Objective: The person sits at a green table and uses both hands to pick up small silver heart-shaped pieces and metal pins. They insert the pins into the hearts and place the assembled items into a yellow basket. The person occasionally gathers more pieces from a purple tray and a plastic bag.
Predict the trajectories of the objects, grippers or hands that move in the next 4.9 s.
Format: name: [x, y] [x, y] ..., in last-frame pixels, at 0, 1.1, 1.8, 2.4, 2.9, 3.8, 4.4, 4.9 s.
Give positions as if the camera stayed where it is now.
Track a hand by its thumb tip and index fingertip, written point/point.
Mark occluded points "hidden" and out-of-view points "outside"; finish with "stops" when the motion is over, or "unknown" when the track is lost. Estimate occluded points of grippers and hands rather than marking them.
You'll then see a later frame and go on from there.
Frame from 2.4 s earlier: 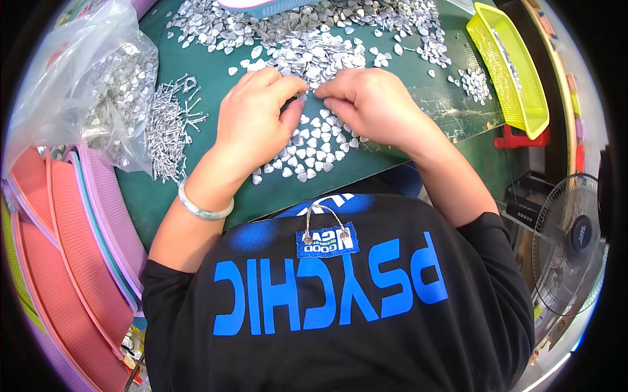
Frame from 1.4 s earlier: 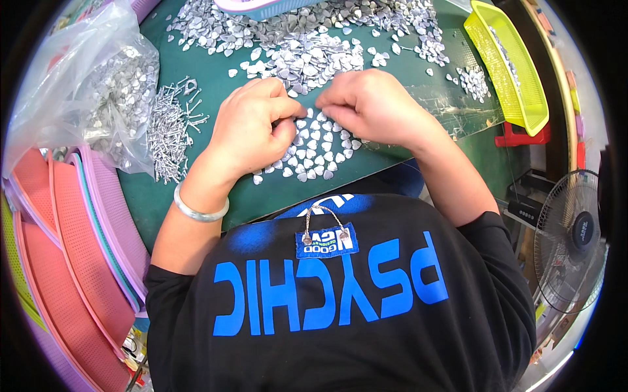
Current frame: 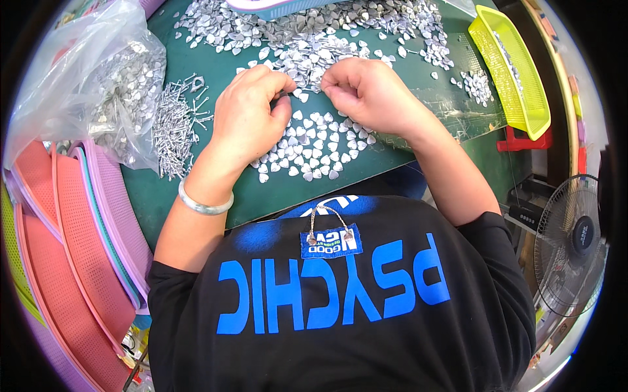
left hand: [283, 97]/[289, 88] [287, 105]/[296, 98] [301, 95]/[299, 90] [297, 78]/[298, 64] [314, 79]/[324, 68] [313, 76]/[334, 52] [241, 65]/[239, 37] [188, 111]/[196, 91]
right hand: [331, 94]/[327, 87] [344, 87]/[331, 89] [327, 79]/[316, 73] [325, 73]/[325, 76] [338, 68]/[333, 65] outside [334, 90]/[329, 87] [329, 78]/[330, 78]

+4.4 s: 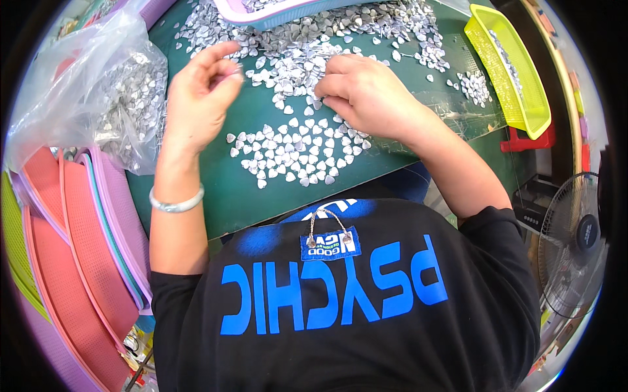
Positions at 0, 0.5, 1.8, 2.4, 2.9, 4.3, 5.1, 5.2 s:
left hand: [239, 74]/[236, 47] [190, 119]/[197, 100] [304, 116]/[305, 109] [301, 107]/[305, 102] [304, 101]/[304, 97] [301, 110]/[315, 103] [300, 111]/[313, 104] [305, 107]/[318, 101]
right hand: [329, 97]/[325, 94] [325, 85]/[326, 85] [325, 111]/[324, 107] [329, 101]/[331, 101] [345, 99]/[337, 95] [347, 106]/[341, 101] [342, 108]/[331, 102] [344, 92]/[338, 85]

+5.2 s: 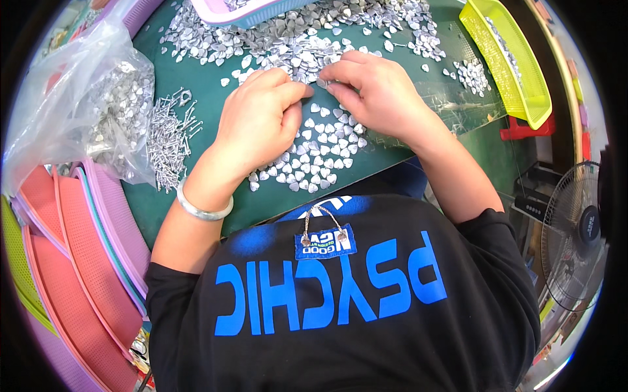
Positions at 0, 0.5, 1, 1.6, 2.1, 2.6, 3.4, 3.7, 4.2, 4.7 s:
small silver heart piece: hidden hidden hidden [300, 101] [292, 95] [286, 108] [287, 150] [290, 172] [271, 230] [279, 219]
left hand: [293, 105]/[307, 97] [284, 111]/[299, 107] [276, 113]/[285, 111] [296, 119]/[294, 115] [289, 100]/[293, 106] [285, 109]/[294, 116] [285, 153]/[281, 159] [282, 180]/[283, 191] [268, 232]/[262, 245] [273, 222]/[275, 225]
right hand: [334, 87]/[327, 80] [333, 98]/[330, 97] [320, 123]/[313, 120] [303, 97]/[304, 96] [304, 92]/[299, 96] [299, 107]/[292, 104] [298, 143]/[295, 149] [300, 170]/[291, 170] [284, 228]/[275, 227] [291, 223]/[288, 220]

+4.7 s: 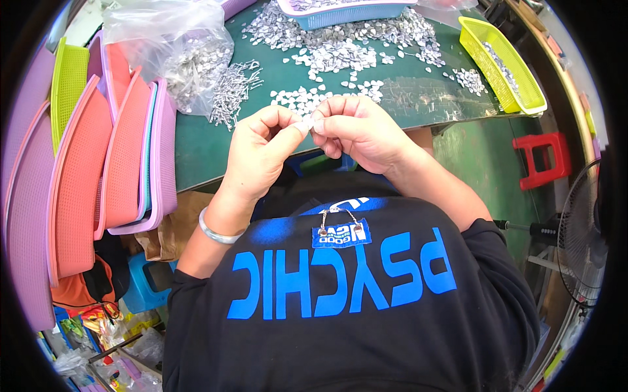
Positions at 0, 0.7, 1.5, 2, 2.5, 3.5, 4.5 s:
yellow plastic basket: [501, 67] [501, 67] [501, 67] [501, 67] [500, 64] [437, 171] [352, 185]
small silver heart piece: [308, 122] [323, 124] [356, 136] hidden hidden hidden hidden
left hand: [303, 124]/[303, 129] [318, 124]/[322, 128] [348, 141]/[352, 140] [300, 131]/[290, 107] [321, 177]/[324, 165] [393, 159]/[404, 173] [275, 193]/[282, 184]
right hand: [316, 125]/[314, 127] [330, 127]/[324, 123] [364, 135]/[360, 135] [373, 95]/[367, 84] [509, 91]/[513, 81] [472, 221]/[468, 213] [369, 80]/[365, 78]

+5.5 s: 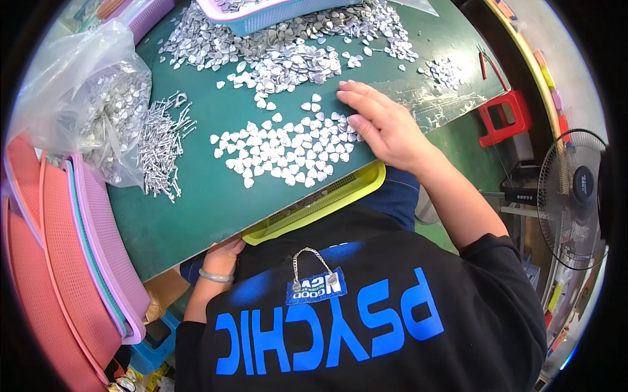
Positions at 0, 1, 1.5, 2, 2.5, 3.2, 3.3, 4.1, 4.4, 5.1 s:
bunch of silver heart pieces: [286, 147] [286, 147] [286, 147] [286, 147] [286, 147] [286, 147] [286, 147] [286, 177] [276, 170] [278, 175]
left hand: [236, 218]/[241, 209] [252, 227]/[249, 201] [236, 227]/[242, 216] [235, 233]/[238, 224] [225, 241]/[229, 227] [231, 231]/[234, 216] [232, 229]/[235, 215] [241, 220]/[241, 204] [255, 224]/[256, 207] [257, 228]/[259, 208]
right hand: [350, 120]/[343, 97] [275, 106]/[278, 100] [269, 103]/[276, 99] [277, 92]/[272, 91] [281, 105]/[277, 104] [320, 85]/[298, 85] [318, 90]/[293, 88] [242, 176]/[213, 159] [230, 121]/[204, 116] [209, 137]/[193, 137]

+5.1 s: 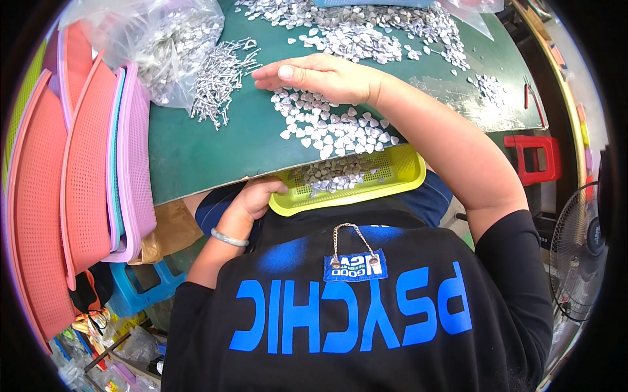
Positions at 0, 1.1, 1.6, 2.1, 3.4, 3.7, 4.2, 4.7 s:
yellow plastic basket: [347, 179] [347, 181] [347, 180] [346, 180] [345, 182] [340, 185] [370, 172] [497, 216]
bunch of silver heart pieces: [329, 125] [329, 128] [331, 131] [334, 136] [334, 137] hidden hidden hidden
left hand: [285, 190]/[291, 172] [285, 189]/[290, 175] [283, 190]/[289, 175] [282, 189]/[287, 171] [279, 189]/[288, 173] [281, 190]/[290, 167] [297, 174]/[307, 173] [430, 185]/[419, 185]
right hand: [275, 74]/[254, 78] [298, 86]/[270, 88] [294, 105]/[265, 105] [288, 121]/[263, 121] [346, 132]/[333, 100] [326, 188]/[306, 161] [439, 152]/[427, 146] [538, 258]/[529, 242]

